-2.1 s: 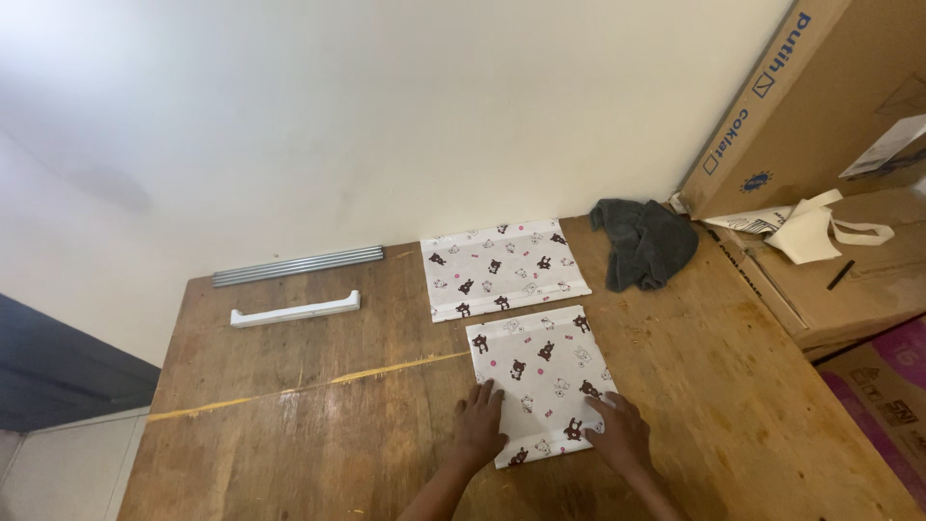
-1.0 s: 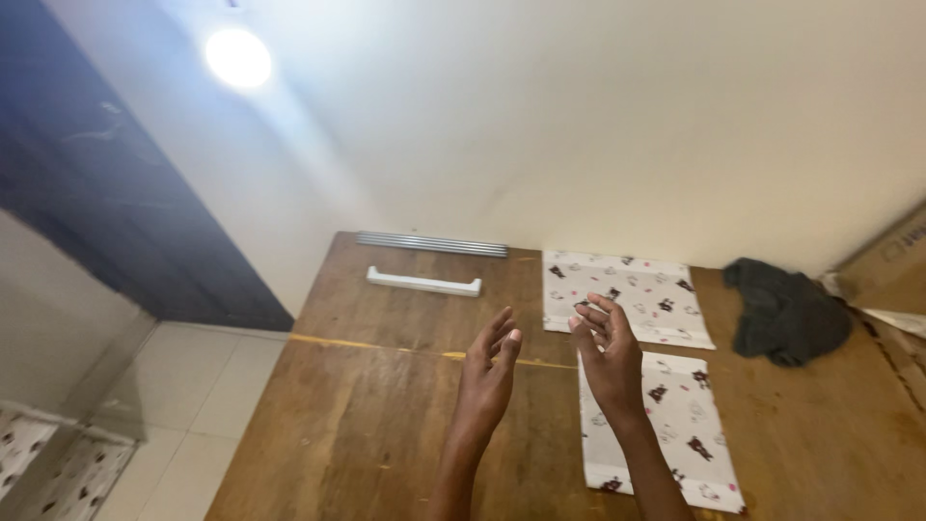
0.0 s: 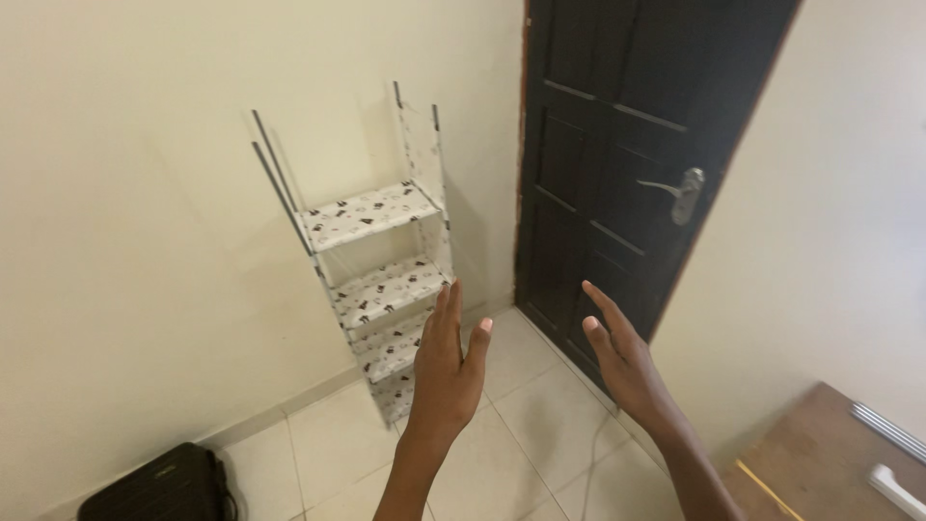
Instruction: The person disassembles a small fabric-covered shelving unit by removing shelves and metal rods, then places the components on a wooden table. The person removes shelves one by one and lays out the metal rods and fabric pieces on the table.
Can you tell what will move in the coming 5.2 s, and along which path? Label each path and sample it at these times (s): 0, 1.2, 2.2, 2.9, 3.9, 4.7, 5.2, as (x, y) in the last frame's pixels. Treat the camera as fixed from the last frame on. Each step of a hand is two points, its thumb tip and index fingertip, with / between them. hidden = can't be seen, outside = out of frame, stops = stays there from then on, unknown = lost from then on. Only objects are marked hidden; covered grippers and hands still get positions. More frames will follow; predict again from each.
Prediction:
white bear-print fabric panel: (421, 152) (421, 152) (423, 132) (426, 63) (456, 28) (588, 177) (702, 379)
left hand: (488, 320)/(454, 280) (362, 98)/(357, 104) (397, 219)/(386, 202) (420, 113)/(432, 127) (416, 75)/(415, 69) (533, 143)/(551, 142) (720, 299)/(753, 277)
right hand: (589, 317)/(590, 284) (395, 74)/(399, 64) (426, 99)/(424, 97) (417, 9)/(415, 9) (490, 4)/outside (611, 199)/(625, 195) (748, 332)/(760, 331)

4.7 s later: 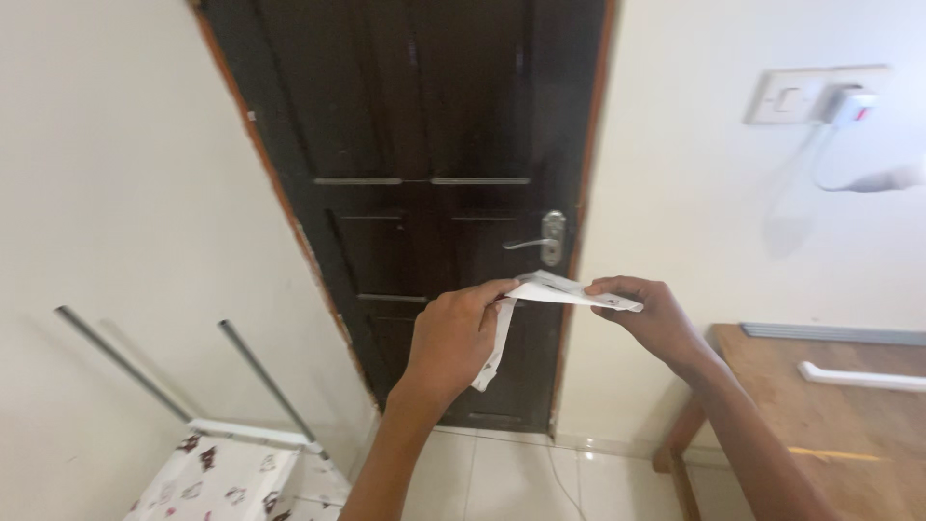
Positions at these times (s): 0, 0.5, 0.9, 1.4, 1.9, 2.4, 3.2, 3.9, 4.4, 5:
white bear-print fabric panel: (543, 294) outside outside outside outside outside outside outside outside outside
left hand: (492, 304)/(510, 289) outside outside outside outside outside outside outside outside outside
right hand: (595, 309)/(592, 292) (919, 414)/(898, 396) outside outside outside outside outside outside outside outside

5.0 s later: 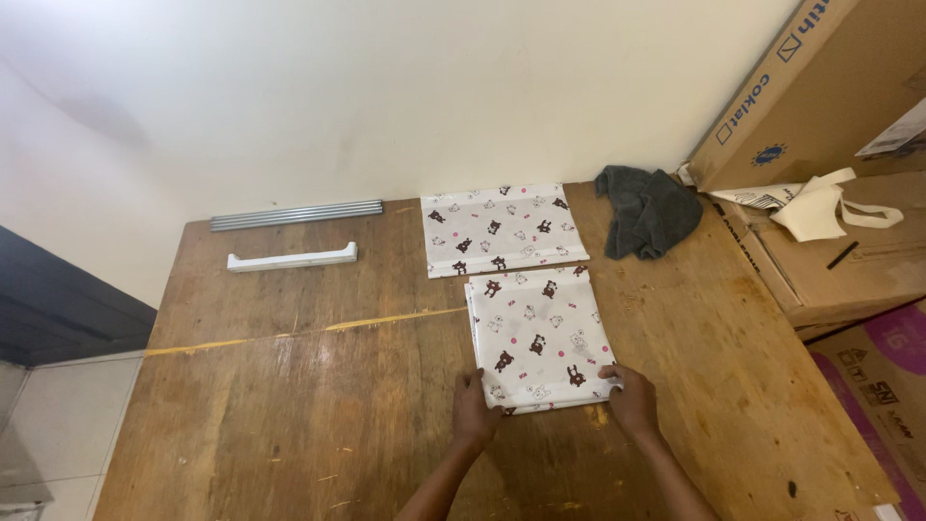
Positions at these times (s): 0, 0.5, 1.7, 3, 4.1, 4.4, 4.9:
white bear-print fabric panel: (540, 337) (538, 340) (478, 373) hidden hidden hidden hidden
left hand: (501, 409)/(479, 369) (497, 416)/(491, 384) (285, 285)/(270, 265) unknown
right hand: (619, 390)/(603, 373) (616, 389)/(600, 377) (392, 249)/(402, 219) outside unknown

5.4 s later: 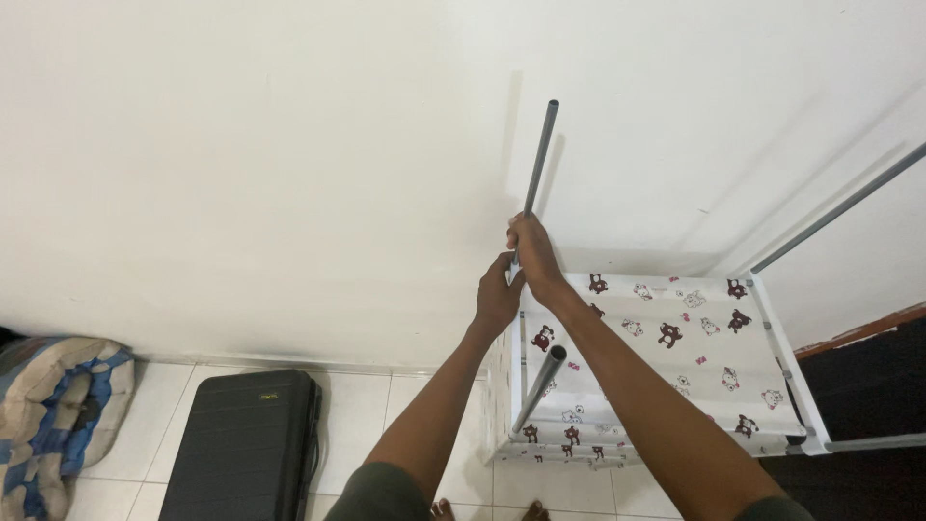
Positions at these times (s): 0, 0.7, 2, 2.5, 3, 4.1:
gray metal rod: (537, 177) (559, 96) (624, 342) (584, 349) (638, 395) outside
left hand: (522, 271)/(518, 259) (512, 276)/(518, 272) (524, 403)/(543, 381) (543, 414)/(541, 391) (550, 419)/(536, 374) outside
right hand: (511, 216)/(515, 233) (513, 150)/(538, 178) (582, 404)/(553, 377) (549, 414)/(529, 367) (597, 427)/(575, 400) unknown

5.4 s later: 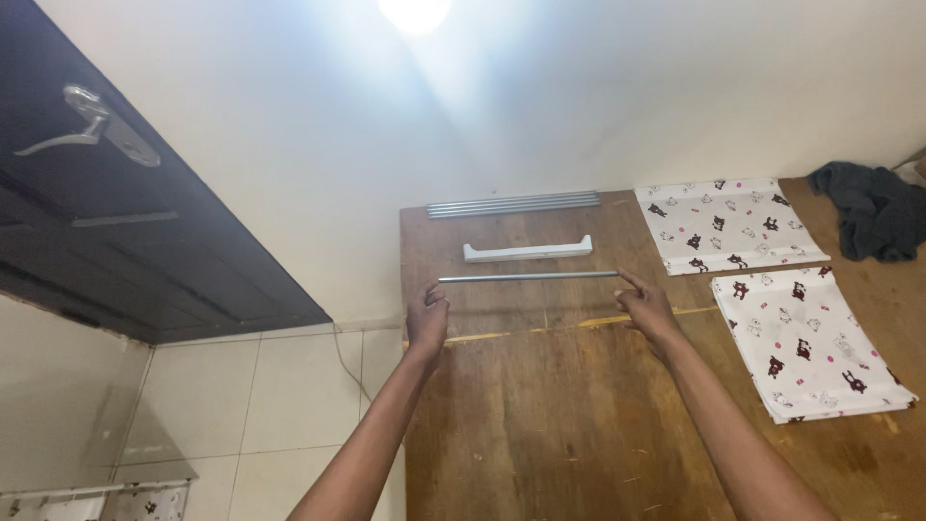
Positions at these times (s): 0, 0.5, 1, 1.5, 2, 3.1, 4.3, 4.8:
left hand: (443, 300)/(433, 278) (459, 303)/(448, 279) (462, 306)/(446, 281) (474, 315)/(458, 291) (345, 291)/(304, 265) outside outside outside
right hand: (618, 294)/(620, 273) (605, 289)/(603, 265) (604, 288)/(606, 268) (600, 304)/(599, 281) (503, 226)/(519, 249) outside unknown

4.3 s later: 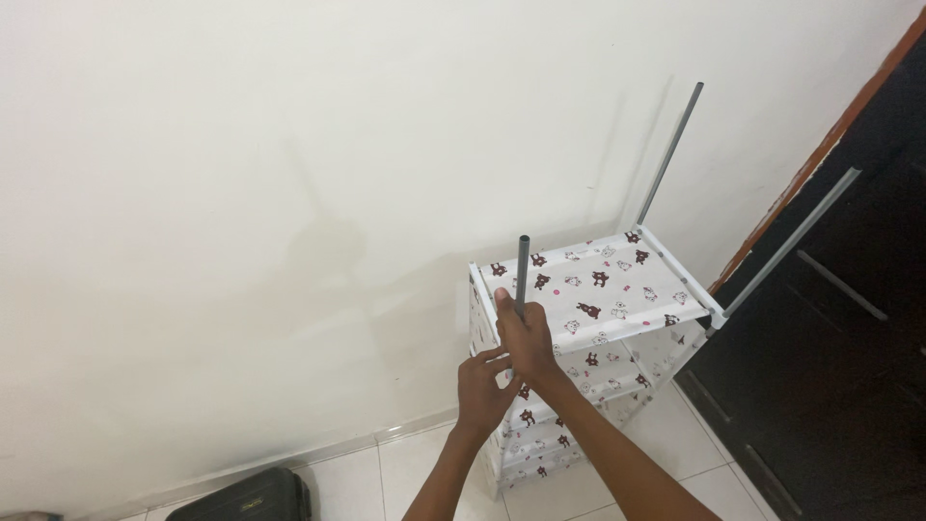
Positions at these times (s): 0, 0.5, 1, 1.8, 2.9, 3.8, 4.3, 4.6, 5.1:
gray metal rod: (519, 301) (526, 296) (529, 301) (571, 211) (814, 410) hidden hidden hidden hidden
left hand: (520, 377)/(519, 361) (525, 379)/(521, 360) (525, 380)/(523, 360) (524, 373)/(523, 365) (637, 357)/(630, 335) outside outside outside outside
right hand: (500, 292)/(517, 334) (508, 282)/(522, 321) (506, 289)/(525, 328) (539, 206)/(563, 245) outside unknown

